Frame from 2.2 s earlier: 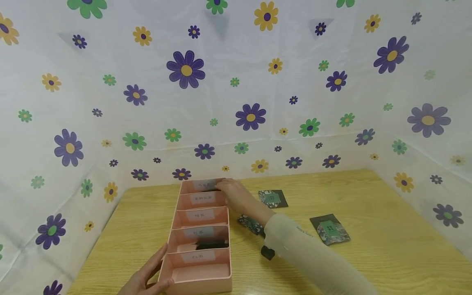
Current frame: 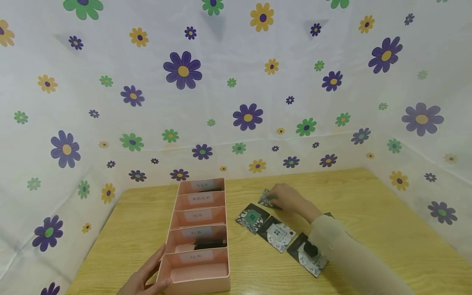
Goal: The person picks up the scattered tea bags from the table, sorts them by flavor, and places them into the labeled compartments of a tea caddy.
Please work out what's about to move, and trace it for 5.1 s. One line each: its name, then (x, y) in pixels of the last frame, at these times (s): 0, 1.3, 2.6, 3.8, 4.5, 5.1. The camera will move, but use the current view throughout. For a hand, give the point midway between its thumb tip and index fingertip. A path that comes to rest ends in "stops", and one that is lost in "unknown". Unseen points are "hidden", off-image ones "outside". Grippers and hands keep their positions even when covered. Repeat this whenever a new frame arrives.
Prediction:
black tea bag with teal label: (271, 199) (274, 201) (280, 198) (245, 188) (214, 181) (207, 202)
right hand: (268, 197) (275, 195) (283, 187) (253, 176) (222, 173) (215, 200)

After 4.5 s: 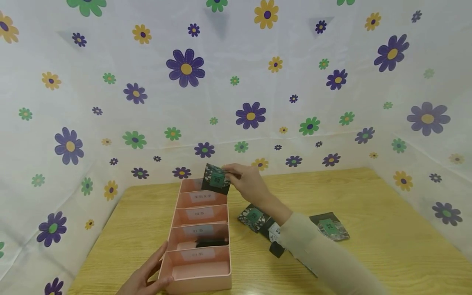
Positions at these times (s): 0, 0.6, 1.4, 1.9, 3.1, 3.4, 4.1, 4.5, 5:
black tea bag with teal label: (216, 179) (209, 200) (211, 202) stops
black tea bag with teal label: (254, 218) (254, 218) (254, 218) (254, 218) (255, 218) (255, 216) (263, 207) (261, 207) (265, 206)
right hand: (225, 172) (218, 199) (222, 203) (222, 198) (251, 215) (253, 213) (266, 204) (262, 196) (265, 197)

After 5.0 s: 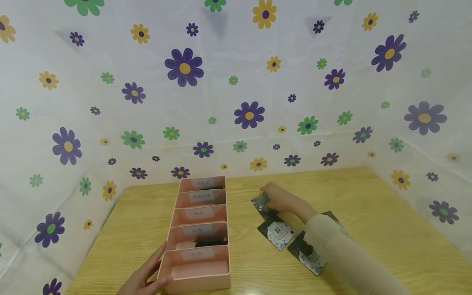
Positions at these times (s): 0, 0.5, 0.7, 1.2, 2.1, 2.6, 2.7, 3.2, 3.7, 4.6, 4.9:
black tea bag with teal label: (264, 205) (269, 203) (269, 202) (266, 192) (251, 188) (236, 184) (233, 184) (219, 184) (208, 190) (210, 200) (210, 202)
right hand: (264, 197) (266, 196) (268, 191) (272, 182) (258, 178) (243, 173) (240, 173) (225, 174) (216, 182) (219, 201) (220, 201)

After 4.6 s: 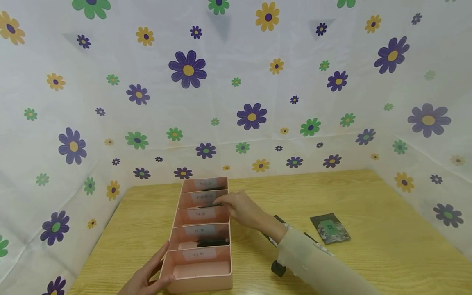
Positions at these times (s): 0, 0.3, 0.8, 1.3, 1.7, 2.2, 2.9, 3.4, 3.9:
right hand: (221, 201) (222, 202) (223, 200) (235, 197) (253, 198) (280, 202) (310, 218) (323, 224) (323, 225)

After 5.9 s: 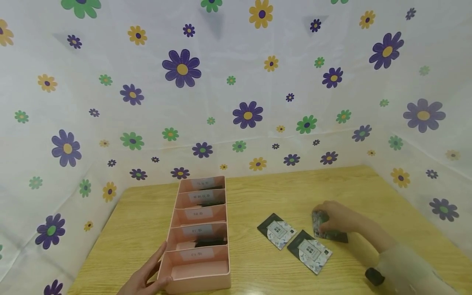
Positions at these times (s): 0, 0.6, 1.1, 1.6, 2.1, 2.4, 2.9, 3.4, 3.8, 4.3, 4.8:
black tea bag with light green label: (328, 227) (328, 216) (320, 212) (295, 213) (256, 207) (233, 200) (209, 213) (210, 222) stops
right hand: (314, 220) (318, 200) (317, 195) (296, 199) (262, 195) (242, 188) (219, 205) (222, 220) (224, 219) (226, 213) (265, 213)

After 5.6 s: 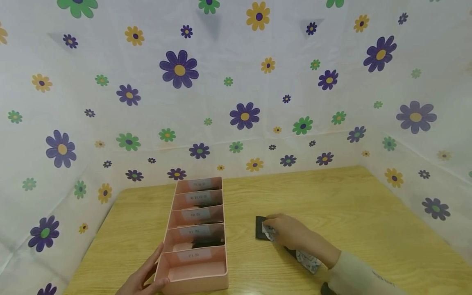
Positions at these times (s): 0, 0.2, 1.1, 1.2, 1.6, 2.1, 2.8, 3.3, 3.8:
black tea bag with white label: (270, 229) (269, 229) (267, 227) (267, 227) (266, 225) (271, 218) (274, 217) (260, 218) (226, 232)
right hand: (271, 227) (272, 225) (273, 223) (273, 224) (272, 223) (276, 206) (281, 203) (266, 203) (232, 213)

